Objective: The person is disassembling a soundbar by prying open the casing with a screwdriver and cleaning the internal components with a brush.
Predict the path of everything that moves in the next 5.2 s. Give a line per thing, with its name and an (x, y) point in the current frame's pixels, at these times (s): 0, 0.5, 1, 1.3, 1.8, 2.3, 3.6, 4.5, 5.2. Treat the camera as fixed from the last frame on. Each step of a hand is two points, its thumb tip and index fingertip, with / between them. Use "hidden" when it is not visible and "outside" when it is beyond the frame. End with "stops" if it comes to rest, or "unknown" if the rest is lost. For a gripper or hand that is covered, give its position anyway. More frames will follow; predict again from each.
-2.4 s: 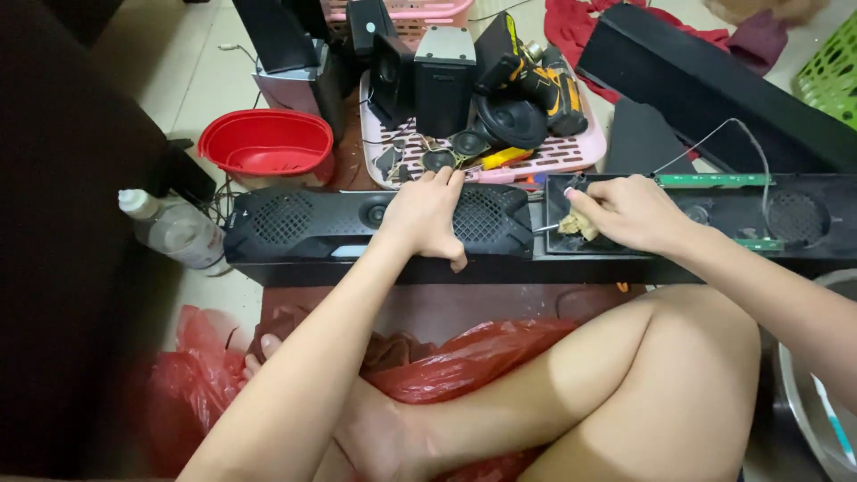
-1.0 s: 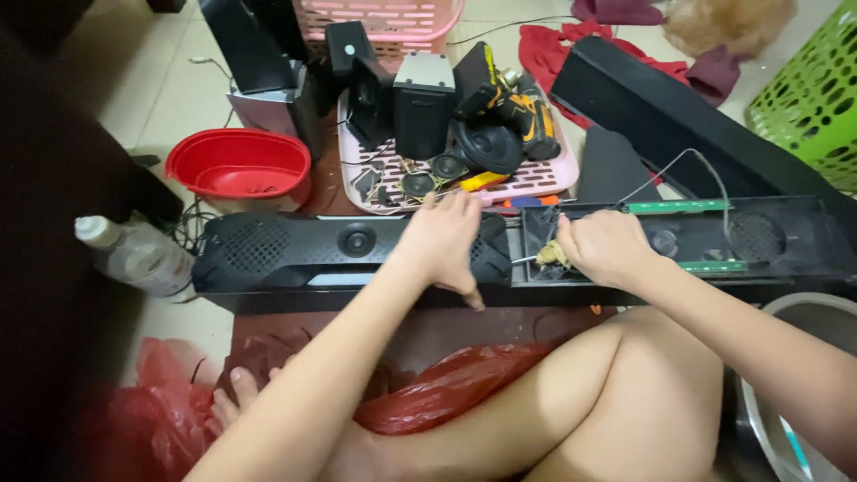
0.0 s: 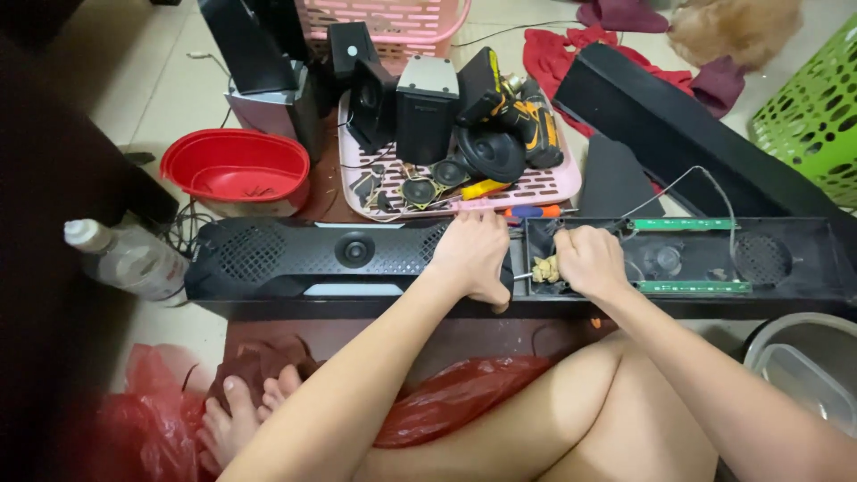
long black soundbar: (517, 268) (516, 266) (510, 274) (515, 278) (513, 286) (516, 283) (517, 284) (512, 283) (507, 283)
flathead screwdriver with yellowish wrapped handle: (544, 270) (543, 268) (539, 270) (539, 272) (609, 280) (526, 354) (517, 347) (500, 352) (490, 345)
left hand: (498, 301)/(493, 230) (499, 300)/(492, 228) (492, 320)/(489, 217) (450, 308)/(448, 220) (445, 309)/(448, 224) (452, 304)/(449, 225) (454, 301)/(445, 234) (448, 291)/(441, 234) (445, 295)/(440, 232)
right hand: (564, 232)/(568, 265) (564, 228)/(568, 261) (557, 230)/(564, 263) (554, 235)/(563, 263) (627, 242)/(647, 285) (510, 361)/(525, 365) (499, 352)/(524, 362) (485, 351)/(501, 368) (483, 348)/(492, 370)

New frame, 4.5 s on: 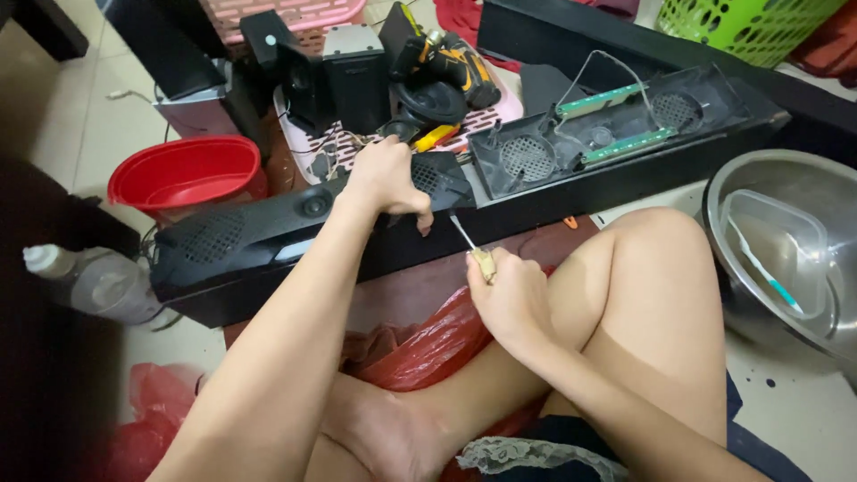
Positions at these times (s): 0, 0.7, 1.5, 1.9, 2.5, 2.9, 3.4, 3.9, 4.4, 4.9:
long black soundbar: (478, 195) (474, 199) (470, 193) (450, 197) (449, 201) (473, 196) (471, 195) (470, 195) (466, 193) (463, 192)
flathead screwdriver with yellowish wrapped handle: (482, 260) (472, 256) (485, 235) (464, 204) (465, 213) (472, 249) (499, 233) (472, 254) (450, 260) (444, 261)
left hand: (420, 216)/(401, 170) (418, 223)/(400, 171) (418, 224)/(398, 172) (410, 227)/(395, 165) (403, 250)/(373, 164) (378, 251)/(364, 185) (374, 240)/(365, 180) (375, 239)/(362, 179) stops
right hand: (467, 261)/(487, 276) (465, 260)/(480, 280) (474, 241)/(499, 252) (464, 212)/(499, 227) (464, 222)/(494, 228) (468, 256)/(486, 270) (490, 240)/(512, 246) (456, 261)/(481, 278) (439, 266)/(451, 287) (439, 250)/(438, 289)

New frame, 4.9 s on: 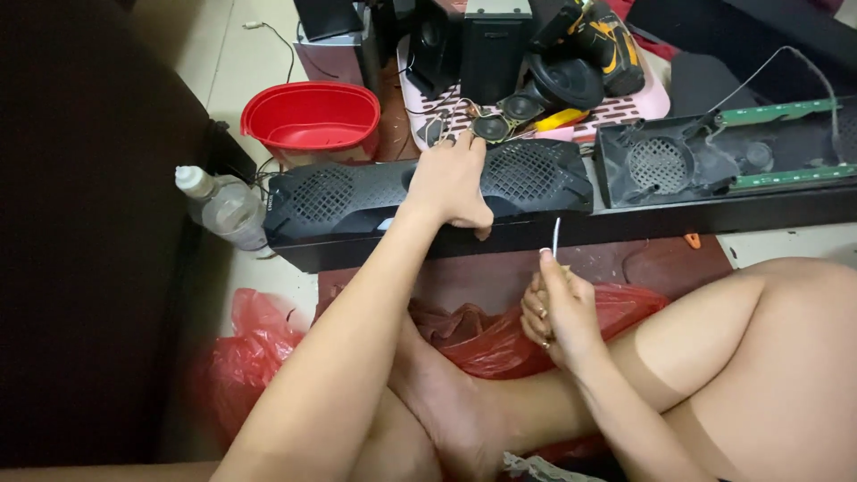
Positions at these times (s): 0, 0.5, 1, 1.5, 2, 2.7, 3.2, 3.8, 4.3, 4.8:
flathead screwdriver with yellowish wrapped handle: (553, 261) (572, 265) (570, 270) (565, 271) (566, 276) (566, 245) (566, 248) (563, 244) (565, 230) (565, 230)
left hand: (479, 216)/(475, 158) (477, 217)/(474, 157) (479, 216)/(476, 156) (486, 231)/(473, 160) (492, 234)/(476, 163) (487, 233)/(473, 162) (487, 230)/(472, 160) (481, 226)/(478, 157) (481, 235)/(474, 155) (481, 233)/(474, 156)
right hand: (550, 248)/(540, 289) (562, 264)/(580, 284) (547, 268)/(555, 305) (544, 267)/(546, 306) (569, 251)/(571, 289) (549, 227)/(553, 264) (546, 249)/(554, 256) (535, 260)/(543, 268) (541, 247)/(565, 253) (542, 249)/(566, 253)

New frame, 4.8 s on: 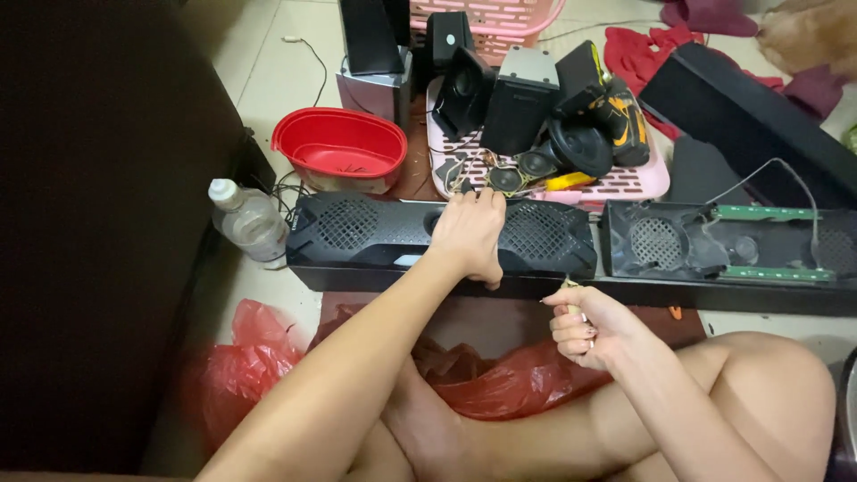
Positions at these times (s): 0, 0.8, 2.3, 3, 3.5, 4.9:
long black soundbar: (596, 253) (597, 262) (605, 249) (661, 224) (649, 227) (666, 237)
flathead screwdriver with yellowish wrapped handle: (570, 289) (572, 298) (621, 282) (621, 282) (621, 282) (650, 264)
left hand: (490, 279)/(492, 206) (496, 246)/(464, 173) (508, 274)/(516, 187) (573, 244)/(568, 179) (544, 260)/(529, 161) (575, 263)/(571, 177)
right hand: (546, 303)/(569, 310) (555, 311)/(578, 320) (657, 308)/(658, 298) (706, 260)/(686, 249) (671, 282)/(659, 278) (638, 278)/(657, 277)

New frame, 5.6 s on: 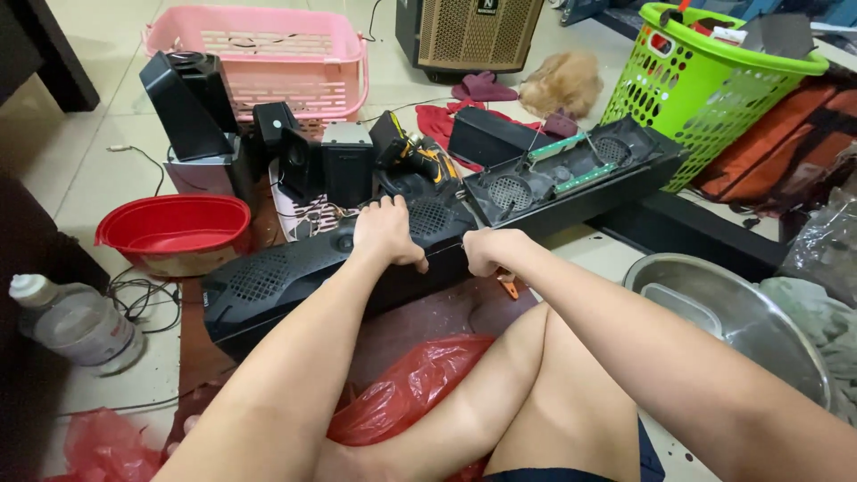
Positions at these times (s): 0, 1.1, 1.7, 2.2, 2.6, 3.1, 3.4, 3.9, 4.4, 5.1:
long black soundbar: (471, 222) (463, 236) (466, 224) (466, 223) (465, 221) (465, 221) (472, 227) (479, 231) (488, 237) (485, 235)
flathead screwdriver with yellowish wrapped handle: (467, 244) (460, 257) (467, 245) (474, 244) (469, 242) (476, 239) (479, 251) (481, 263) (489, 271) (509, 321)
left hand: (424, 266)/(394, 207) (431, 253)/(397, 203) (436, 254)/(404, 198) (442, 260)/(407, 194) (382, 292)/(351, 226) (384, 289)/(352, 228) (392, 293)/(358, 230) (390, 293)/(359, 229) (392, 296)/(363, 231) (388, 288)/(361, 225)
right hand: (477, 268)/(495, 257) (459, 271)/(470, 279) (473, 266)/(488, 267) (477, 267)/(498, 274) (475, 264)/(498, 271) (482, 265)/(499, 266) (473, 270)/(479, 269) (470, 273)/(482, 278) (479, 283)/(488, 284) (500, 296)/(490, 308)

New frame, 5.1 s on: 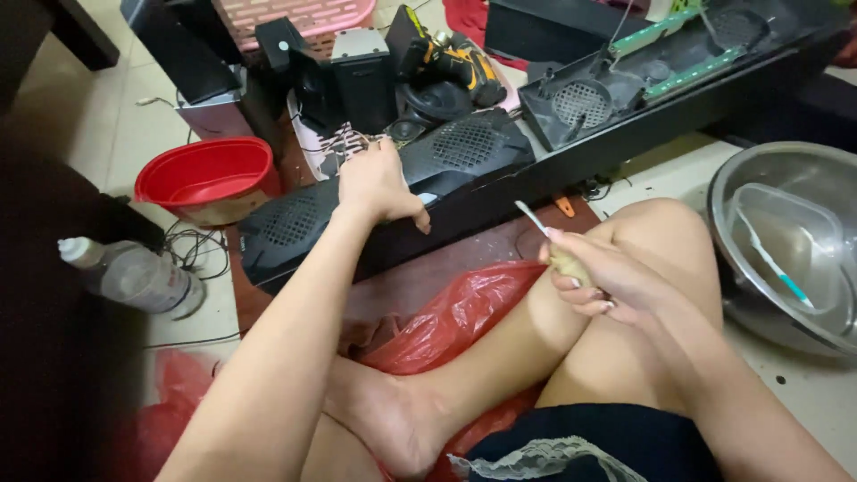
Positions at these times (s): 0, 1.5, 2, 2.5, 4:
flathead screwdriver with yellowish wrapped handle: (564, 257) (485, 257) (498, 254) (492, 252) (517, 235)
left hand: (421, 227)/(385, 158) (424, 214)/(397, 163) (432, 225)/(395, 164) (425, 221)/(394, 163) (448, 225)/(405, 153)
right hand: (551, 230)/(539, 243) (482, 238)/(477, 266) (484, 258)/(488, 259) (479, 262)/(485, 244) (504, 242)/(509, 229)

